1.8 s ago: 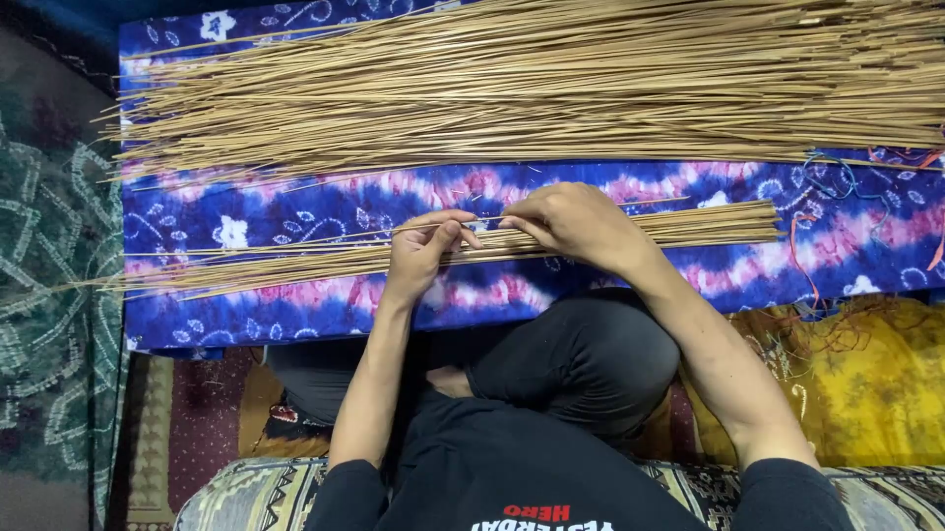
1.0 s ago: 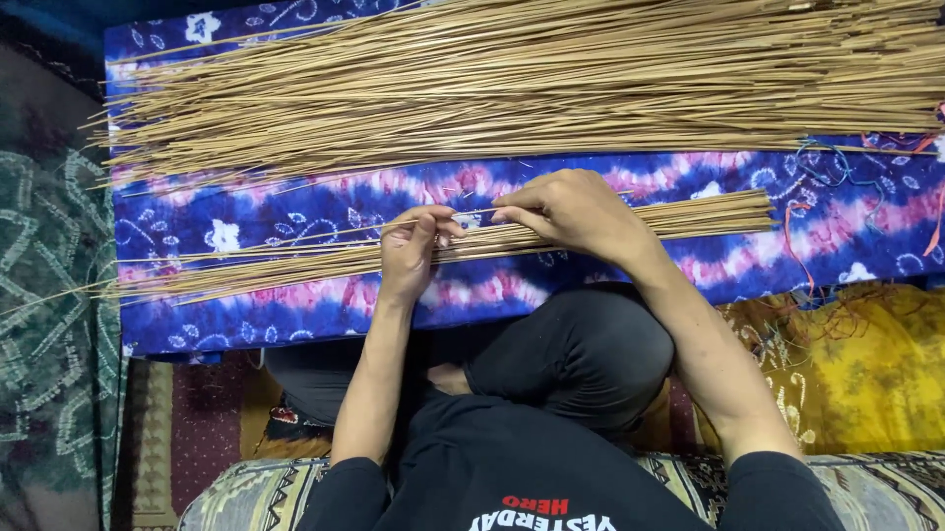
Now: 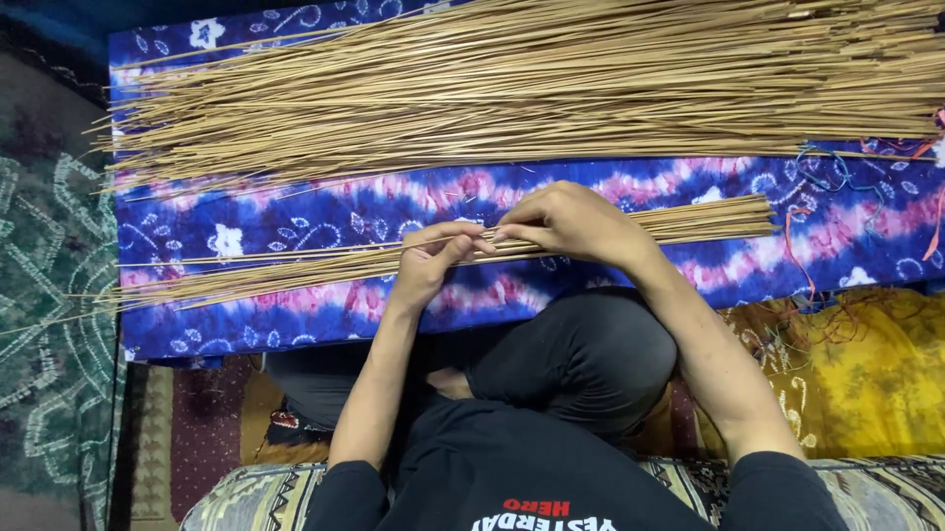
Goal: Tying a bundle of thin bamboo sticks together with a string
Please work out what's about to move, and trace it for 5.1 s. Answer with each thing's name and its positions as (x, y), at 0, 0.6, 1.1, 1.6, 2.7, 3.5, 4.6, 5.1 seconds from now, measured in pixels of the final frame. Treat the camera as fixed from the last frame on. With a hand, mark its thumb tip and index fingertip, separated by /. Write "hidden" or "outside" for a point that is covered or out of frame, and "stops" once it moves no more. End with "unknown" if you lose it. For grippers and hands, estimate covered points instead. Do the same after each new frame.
single thin bamboo stick: (174, 286) (145, 327) (123, 253) (120, 230) (124, 273) (147, 290) (201, 268) (238, 265)
left hand: (472, 236)/(482, 227) (455, 230)/(466, 220) (483, 231)/(491, 222) (500, 218)/(503, 210) (487, 234)/(487, 226) (499, 211)/(512, 206) (512, 218)/(511, 216) (494, 219)/(491, 219)
right hand: (506, 234)/(499, 236) (509, 216)/(499, 209) (515, 224)/(513, 233) (513, 215)/(523, 229) (515, 213)/(528, 235) (535, 204)/(548, 230) (558, 217)/(547, 213) (557, 217)/(549, 214)

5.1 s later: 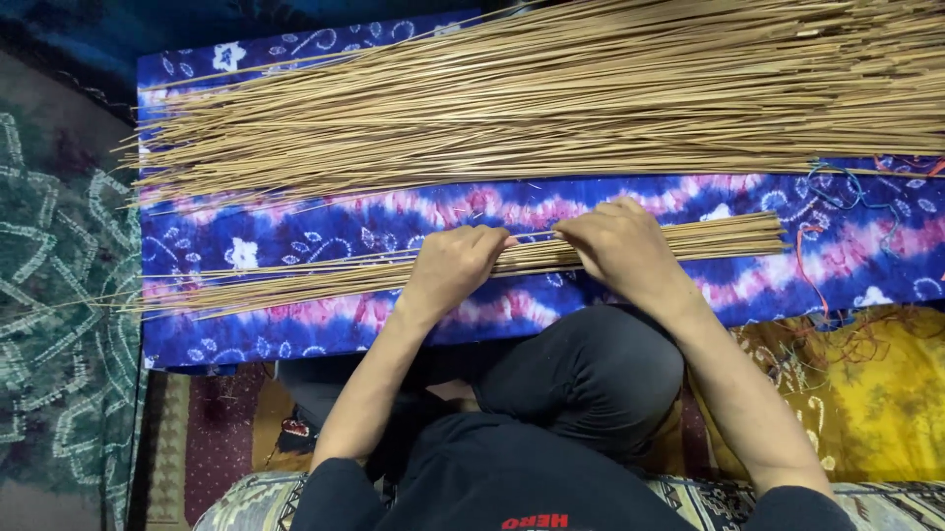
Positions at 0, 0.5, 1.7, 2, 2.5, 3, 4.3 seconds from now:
single thin bamboo stick: (263, 276) (294, 269) (371, 256) (404, 259) (408, 254) (406, 252) (409, 246)
left hand: (505, 236)/(503, 236) (497, 232)/(500, 230) (485, 233)/(488, 230) (493, 245)/(498, 242) (485, 243)/(487, 243) (484, 243)/(497, 230) (477, 241)/(493, 241)
right hand: (568, 235)/(560, 232) (564, 238)/(537, 229) (531, 231)/(529, 230) stops

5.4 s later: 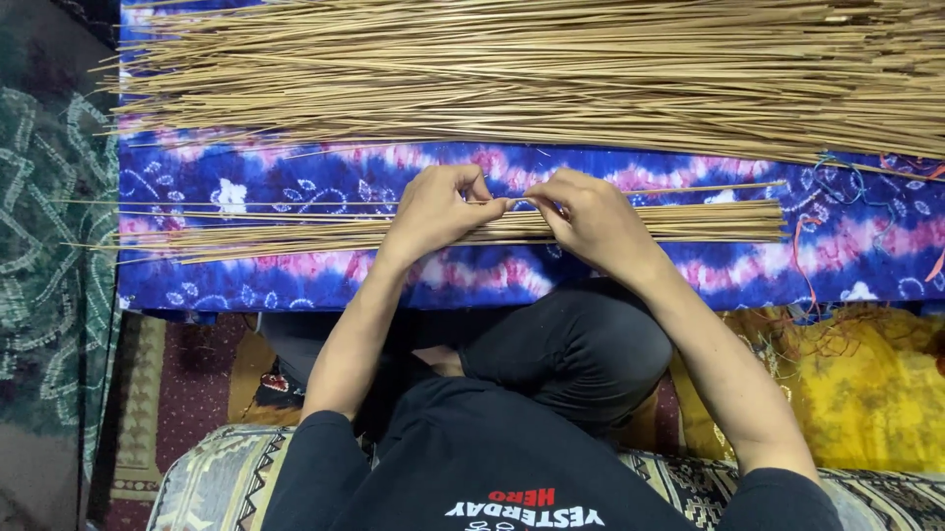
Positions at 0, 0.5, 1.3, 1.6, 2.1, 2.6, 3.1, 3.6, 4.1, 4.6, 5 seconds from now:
single thin bamboo stick: (405, 204) (407, 204) (406, 215) (405, 209) (423, 215) (424, 209) (422, 204) (409, 212) (415, 212) (411, 203) (406, 203)
left hand: (503, 211)/(484, 211) (510, 208)/(484, 210) (493, 213)/(503, 208) (511, 209)/(491, 206) (504, 210)/(513, 209) (471, 207)/(480, 206) (479, 201)/(486, 200) (480, 205)/(489, 204) (488, 208)/(495, 209) (472, 199)/(480, 199) (482, 200)/(487, 201)
right hand: (539, 204)/(530, 202) (540, 202)/(529, 202) (544, 202)/(538, 197) (541, 206)/(533, 200) (543, 206)/(535, 202) (549, 201)/(541, 198) (551, 202)/(530, 195) (567, 204)/(538, 196) stops

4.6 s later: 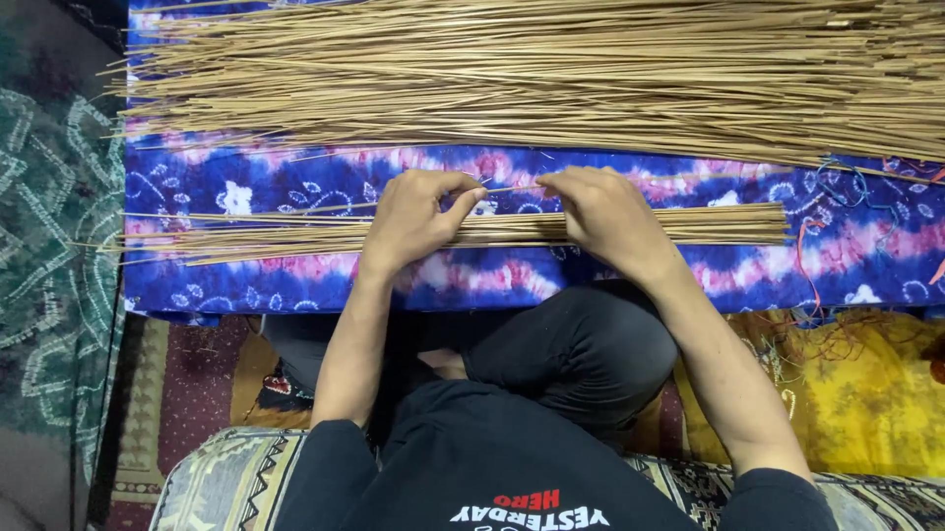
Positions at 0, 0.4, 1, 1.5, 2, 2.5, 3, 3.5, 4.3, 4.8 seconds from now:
single thin bamboo stick: (411, 201) (406, 201) (412, 204) (409, 209) (386, 209) (410, 204) (430, 207) (458, 198) (537, 210) (553, 201)
left hand: (472, 197)/(479, 197) (482, 197)/(487, 199) (495, 201)/(497, 203) (496, 204)/(499, 206) (481, 204)/(484, 204) (483, 204)/(493, 202) (490, 206)/(498, 207) (487, 199)/(494, 199) (489, 213)/(500, 210) (482, 208)/(495, 209)
right hand: (570, 194)/(539, 189) (566, 196)/(536, 190) (564, 205)/(537, 197) (567, 208)/(531, 198) (572, 205)/(530, 196) (563, 206)/(531, 202) (559, 213)/(532, 207) (562, 189)/(556, 194) (531, 210)/(530, 212) (541, 206)/(539, 210)

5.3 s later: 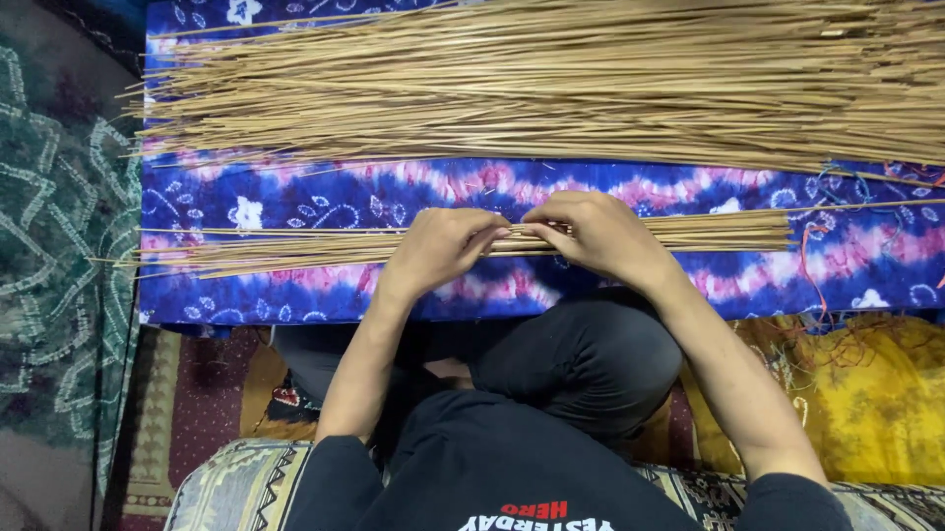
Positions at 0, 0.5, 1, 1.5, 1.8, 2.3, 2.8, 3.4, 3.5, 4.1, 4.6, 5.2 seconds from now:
single thin bamboo stick: (588, 223) (597, 216) (618, 208) (632, 206) (644, 209) (659, 210) (691, 221) (709, 223) (715, 215) (740, 216) (763, 219) (793, 213)
left hand: (496, 231)/(505, 231) (487, 225)/(498, 226) (480, 223)/(491, 220) (488, 233)/(503, 228) (496, 236)/(508, 235) (487, 229)/(499, 222) (501, 228)/(514, 223) (483, 227)/(493, 223) (486, 232)/(497, 227) (497, 233)/(508, 229) (477, 226)/(488, 221) (464, 218)/(474, 174)
right hand: (537, 230)/(532, 231) (545, 227)/(529, 226) (543, 221)/(533, 223) (540, 226)/(531, 228) (536, 233)/(533, 235) (548, 225)/(542, 229) (534, 227)/(531, 232) (529, 224)/(528, 222) (530, 226)/(530, 227) (534, 232)/(533, 234) (538, 229)/(537, 232) (524, 205)/(515, 205)

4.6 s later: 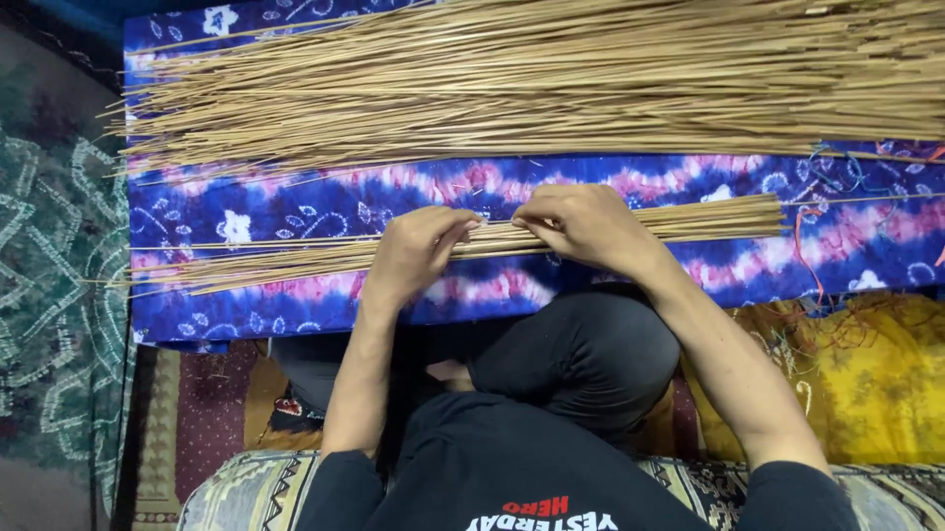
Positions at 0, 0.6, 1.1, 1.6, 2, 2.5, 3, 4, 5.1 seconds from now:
single thin bamboo stick: (753, 204) (781, 196) (764, 207) (713, 205) (687, 199) (641, 195) (603, 203) (518, 207) (463, 210)
left hand: (465, 225)/(475, 220) (450, 218)/(459, 173) (389, 198)/(415, 200) (401, 208)/(413, 211) (383, 201)/(399, 194) (422, 203)/(443, 200) (448, 205)/(465, 206) (433, 205)/(452, 203) (410, 208)/(427, 203)
right hand: (527, 225)/(527, 228) (510, 202)/(501, 202) (499, 209)/(489, 206) (503, 212)/(495, 211) (514, 206)/(505, 204) (512, 208)/(505, 205) stops

